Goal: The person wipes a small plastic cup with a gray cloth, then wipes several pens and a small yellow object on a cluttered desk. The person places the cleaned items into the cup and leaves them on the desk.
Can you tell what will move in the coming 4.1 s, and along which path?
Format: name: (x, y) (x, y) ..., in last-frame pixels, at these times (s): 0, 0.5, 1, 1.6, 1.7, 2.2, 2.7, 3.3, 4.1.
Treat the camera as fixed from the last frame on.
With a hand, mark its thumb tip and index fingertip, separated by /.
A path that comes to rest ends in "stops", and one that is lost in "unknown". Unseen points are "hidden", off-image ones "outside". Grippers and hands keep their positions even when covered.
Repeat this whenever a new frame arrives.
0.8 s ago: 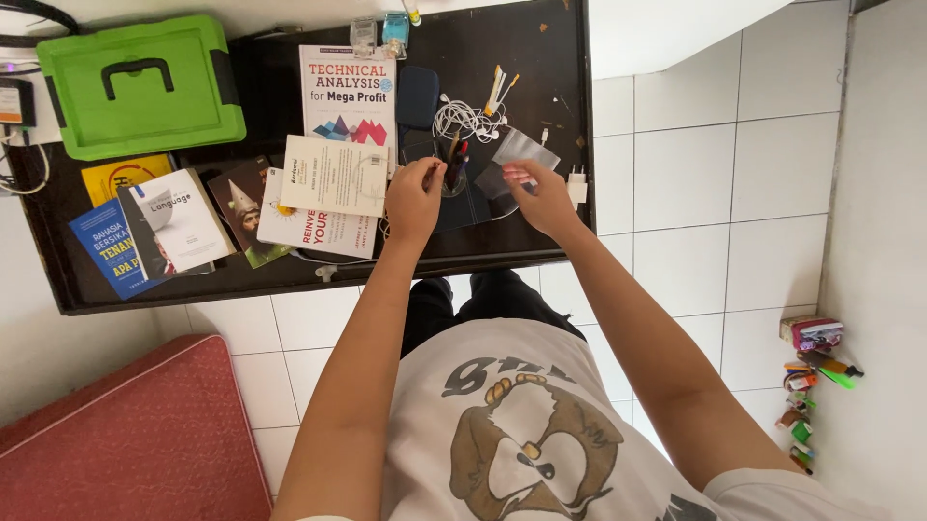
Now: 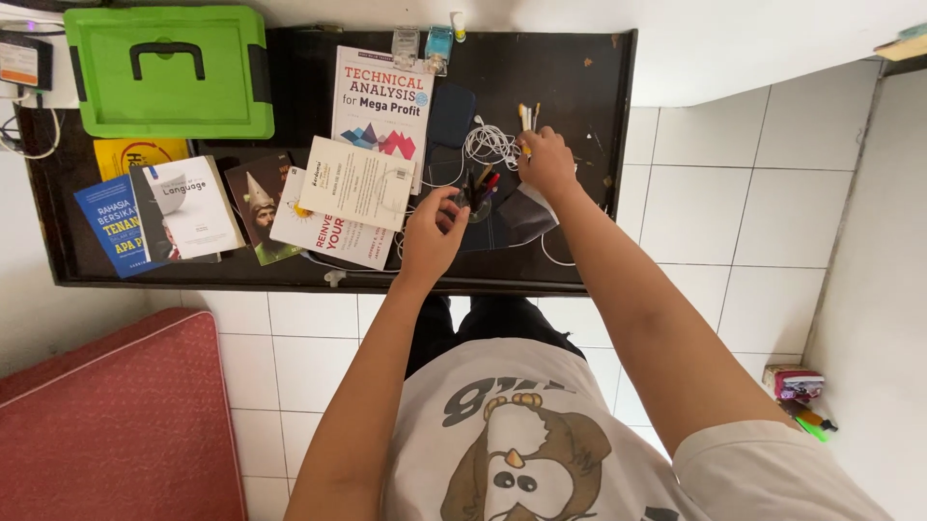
gray cloth: (527, 211) (527, 211) (542, 198) (520, 222) (491, 250) (477, 261) (478, 256) (464, 258) (460, 305)
bunch of yellow and white pens: (527, 130) (492, 183) (462, 213) (449, 249) (461, 244) (450, 257) (451, 302) (451, 254) (405, 299)
left hand: (466, 209)/(459, 192) (503, 209)/(498, 191) (480, 218)/(476, 226) (426, 248)/(459, 222) (453, 256)/(474, 229) (447, 266)/(420, 230) (457, 291)/(437, 254) (452, 268)/(441, 254) (403, 283)/(394, 251)
right hand: (524, 159)/(522, 144) (500, 219)/(526, 209) (514, 236)/(523, 208) (540, 240)/(535, 233) (490, 268)/(492, 251) (489, 284)/(460, 252) (483, 248)/(482, 238) (468, 259)/(446, 255) (450, 293)/(444, 320)

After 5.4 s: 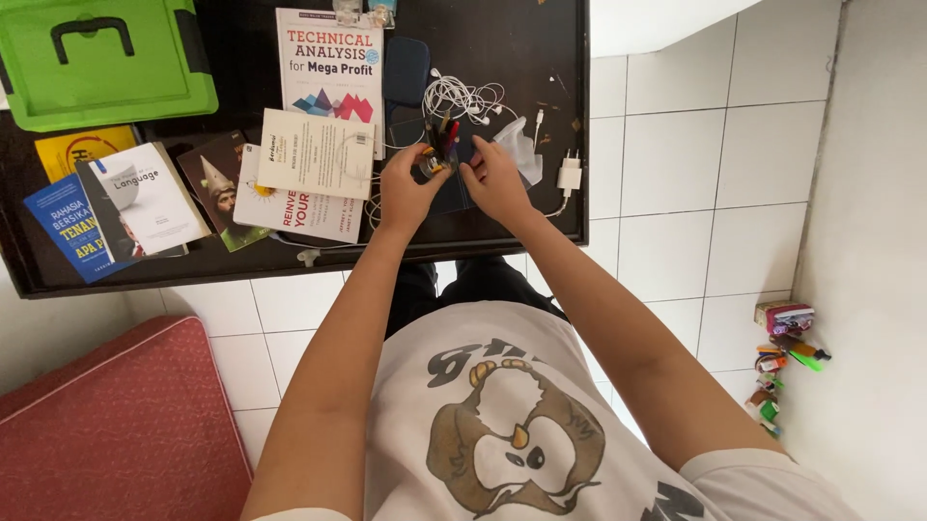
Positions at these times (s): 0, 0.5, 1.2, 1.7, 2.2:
clear plastic cup with pens: (440, 161) (417, 159) (319, 194) (506, 116) (562, 28)
bunch of yellow and white pens: (430, 161) (428, 168) (385, 170) (484, 123) (515, 81)
left hand: (448, 171)/(428, 145) (428, 188)/(400, 148) (417, 215)/(394, 152) (512, 162)/(475, 88) (537, 94)/(514, 41)
right hand: (463, 167)/(471, 140) (450, 169)/(447, 147) (366, 173)/(376, 143) (468, 174)/(509, 67) (534, 130)/(536, 11)

